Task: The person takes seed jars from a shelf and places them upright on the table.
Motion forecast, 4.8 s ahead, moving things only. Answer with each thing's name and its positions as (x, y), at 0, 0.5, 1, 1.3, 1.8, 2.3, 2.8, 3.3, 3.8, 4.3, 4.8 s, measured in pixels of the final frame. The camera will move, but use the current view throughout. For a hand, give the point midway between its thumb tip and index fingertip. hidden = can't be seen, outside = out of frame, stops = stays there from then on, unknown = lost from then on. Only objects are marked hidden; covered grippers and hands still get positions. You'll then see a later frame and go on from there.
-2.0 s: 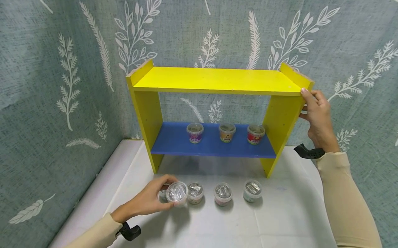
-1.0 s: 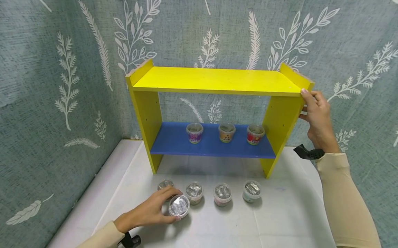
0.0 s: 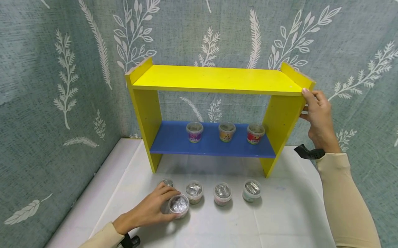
left hand: (176, 205) (176, 204) (173, 201) (173, 188) (177, 161) (180, 143) (184, 130) (188, 126) stops

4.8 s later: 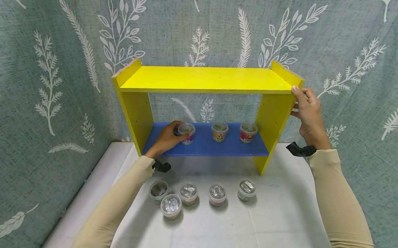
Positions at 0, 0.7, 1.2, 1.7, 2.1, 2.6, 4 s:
seed jar with purple label: (187, 134) (185, 137) (185, 141) (187, 148) (191, 156) (190, 167) (197, 196)
left hand: (183, 128) (181, 131) (181, 136) (184, 143) (187, 152) (186, 165) (193, 194)

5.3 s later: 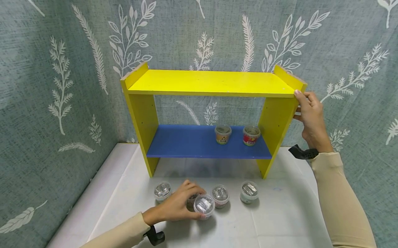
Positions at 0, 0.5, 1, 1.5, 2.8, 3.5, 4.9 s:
left hand: (201, 205) (201, 208) (201, 207) (201, 189) (211, 137) (216, 129) (218, 131)

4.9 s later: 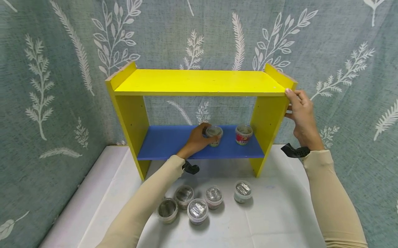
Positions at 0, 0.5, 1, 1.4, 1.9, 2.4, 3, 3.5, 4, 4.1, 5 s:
seed jar with orange label: (214, 136) (213, 139) (212, 144) (212, 148) (216, 157) (220, 164) (220, 174) (222, 183) (225, 191) (225, 192) (226, 200)
left hand: (210, 131) (209, 134) (208, 139) (209, 144) (212, 153) (215, 160) (217, 171) (219, 180) (220, 188) (220, 190) (222, 199)

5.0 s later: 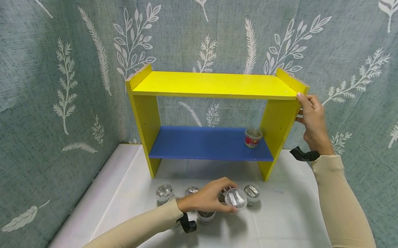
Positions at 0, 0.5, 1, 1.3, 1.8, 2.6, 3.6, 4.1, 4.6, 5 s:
seed jar with orange label: (236, 200) (238, 204) (237, 208) (236, 211) (234, 212) stops
left hand: (232, 199) (233, 203) (232, 207) (232, 209) (231, 210) (230, 208) (239, 155) (242, 141) (246, 132) (249, 131)

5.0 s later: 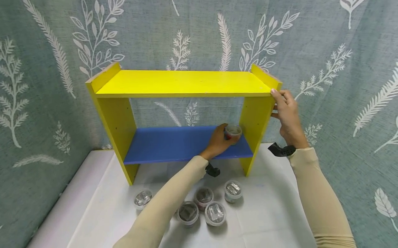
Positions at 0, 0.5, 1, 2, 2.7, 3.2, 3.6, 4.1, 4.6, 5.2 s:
seed jar with red label: (233, 134) (233, 135) (229, 138) (229, 148) (230, 162) (232, 172) (233, 180) (236, 189) (238, 196) (239, 204)
left hand: (227, 129) (229, 130) (227, 135) (225, 145) (226, 158) (228, 169) (229, 177) (233, 186) (235, 195) (236, 203)

